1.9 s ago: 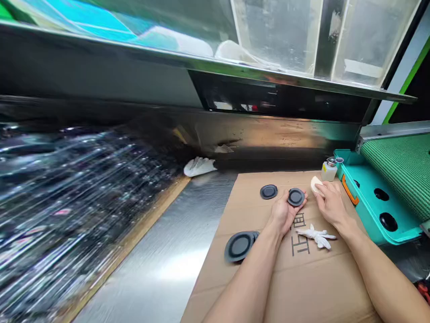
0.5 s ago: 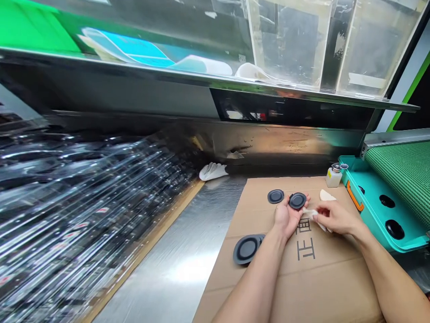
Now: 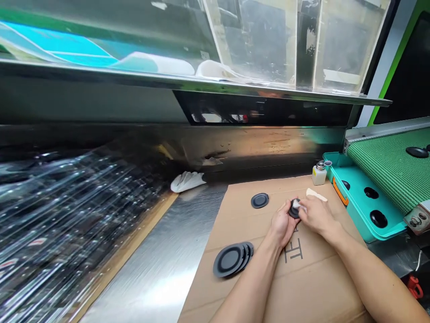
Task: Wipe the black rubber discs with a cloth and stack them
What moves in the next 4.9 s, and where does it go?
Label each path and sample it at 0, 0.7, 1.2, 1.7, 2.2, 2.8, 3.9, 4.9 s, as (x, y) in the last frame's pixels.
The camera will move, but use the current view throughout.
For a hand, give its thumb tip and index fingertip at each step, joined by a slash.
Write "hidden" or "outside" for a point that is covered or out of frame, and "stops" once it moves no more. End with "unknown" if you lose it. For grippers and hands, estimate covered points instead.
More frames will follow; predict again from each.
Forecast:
black rubber disc: (294, 210) (289, 204) (285, 205) (291, 208) (278, 224) (293, 244) (265, 200) hidden
cream half-round sponge: (316, 195) (313, 195) (297, 194) (310, 194) (319, 198) stops
small white cloth: (296, 204) (304, 224) (304, 224) (304, 224) (303, 224) (305, 211) (312, 211) hidden
left hand: (291, 200)/(297, 196) (281, 201)/(289, 194) (275, 199)/(290, 197) (281, 198)/(298, 202) (287, 224)/(273, 207) (300, 246)/(280, 215) (270, 206)/(266, 197) (367, 157)/(360, 145)
right hand: (300, 207)/(299, 210) (310, 198)/(311, 192) (299, 198)/(295, 199) (309, 196)/(309, 200) (298, 220)/(305, 216) (301, 212)/(304, 212) (300, 213)/(301, 213) unknown

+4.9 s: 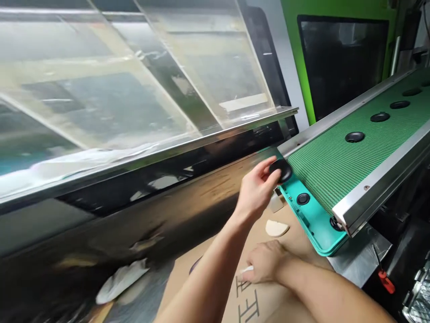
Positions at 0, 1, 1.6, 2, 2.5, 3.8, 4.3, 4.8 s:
black rubber disc: (280, 170) (240, 248) (242, 254) (238, 250) hidden (241, 254) (243, 254) (246, 256)
cream half-round sponge: (276, 228) (233, 260) (248, 240) (240, 259) (236, 259) (245, 242) (244, 248) (243, 242)
left hand: (281, 173)/(276, 160) (234, 250)/(240, 238) (231, 250)/(239, 238) (232, 248)/(240, 239) (231, 250)/(238, 239) (230, 251)/(237, 238) (234, 249)/(240, 243) (236, 248)/(245, 241)

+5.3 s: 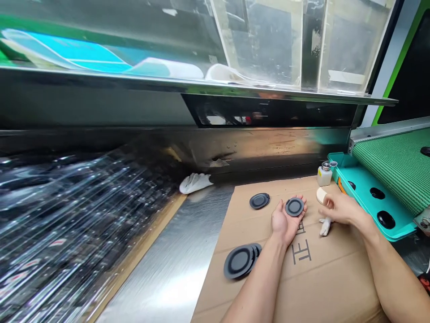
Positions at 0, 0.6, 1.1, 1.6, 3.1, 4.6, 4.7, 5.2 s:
black rubber disc: (294, 207) (292, 203) (293, 205) (298, 207) (299, 208) (307, 220) stops
small white cloth: (325, 225) (325, 225) (306, 223) (303, 200) hidden hidden hidden hidden
left hand: (283, 199)/(294, 196) (284, 198)/(292, 193) (282, 198)/(294, 195) (291, 198)/(303, 196) (294, 199)/(304, 195) (306, 199)/(315, 219) stops
right hand: (321, 207)/(325, 204) (318, 230)/(311, 222) (302, 213)/(304, 220) (316, 190)/(318, 188) (303, 208)/(298, 207) (313, 211)/(315, 218) stops

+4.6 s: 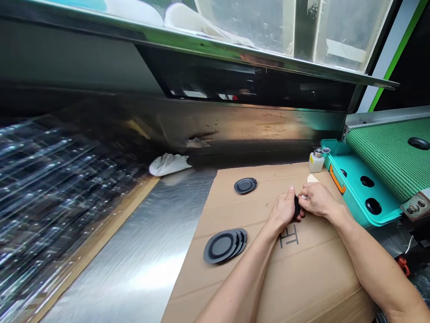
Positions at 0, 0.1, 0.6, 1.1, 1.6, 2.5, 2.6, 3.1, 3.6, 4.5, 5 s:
black rubber disc: (296, 207) (297, 208) (298, 206) (288, 201) (286, 196) (283, 195) (281, 193) (283, 191) (280, 191) (274, 190) (279, 188)
cream half-round sponge: (312, 179) (312, 179) (312, 179) (312, 179) (312, 179) (312, 179) (312, 179) (298, 181) (288, 186) (310, 186) (306, 184)
small white cloth: hidden hidden hidden hidden (290, 192) (285, 202) (289, 205) (307, 223) (307, 223) (297, 212) (311, 222)
left hand: (296, 186)/(305, 206) (296, 186)/(305, 207) (296, 186)/(305, 205) (286, 184)/(299, 188) (281, 184)/(293, 183) (275, 186)/(288, 181) (271, 185)/(284, 181) (275, 185)/(283, 180) (277, 185)/(288, 181) (261, 187)/(271, 182) (269, 178)/(280, 181)
right hand: (303, 198)/(305, 205) (304, 199)/(305, 206) (303, 198)/(304, 205) (288, 194)/(287, 198) (291, 196)/(290, 200) (289, 202)/(288, 206) (286, 209)/(287, 215) (297, 191)/(294, 187) (289, 199)/(286, 193) (296, 214)/(300, 217) (300, 190)/(305, 198)

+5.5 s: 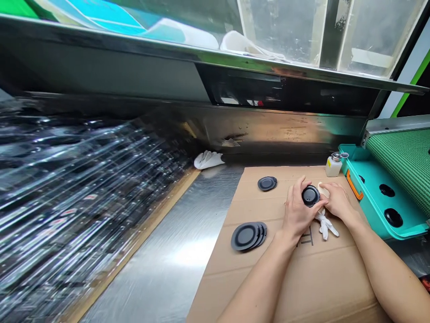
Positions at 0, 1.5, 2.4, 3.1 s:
black rubber disc: (310, 196) (265, 184) (266, 187) (247, 238)
left hand: (324, 204)/(307, 178) (265, 194)/(268, 172) (273, 182)/(272, 175) (230, 220)/(261, 219)

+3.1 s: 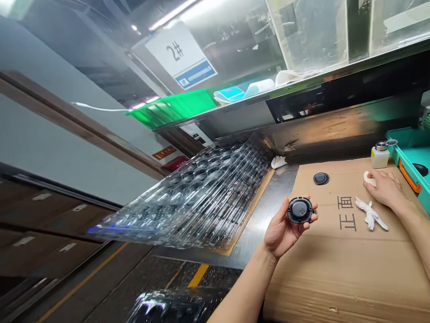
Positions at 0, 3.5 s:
left hand: (289, 197)/(308, 199) outside
right hand: (367, 183)/(369, 179) outside

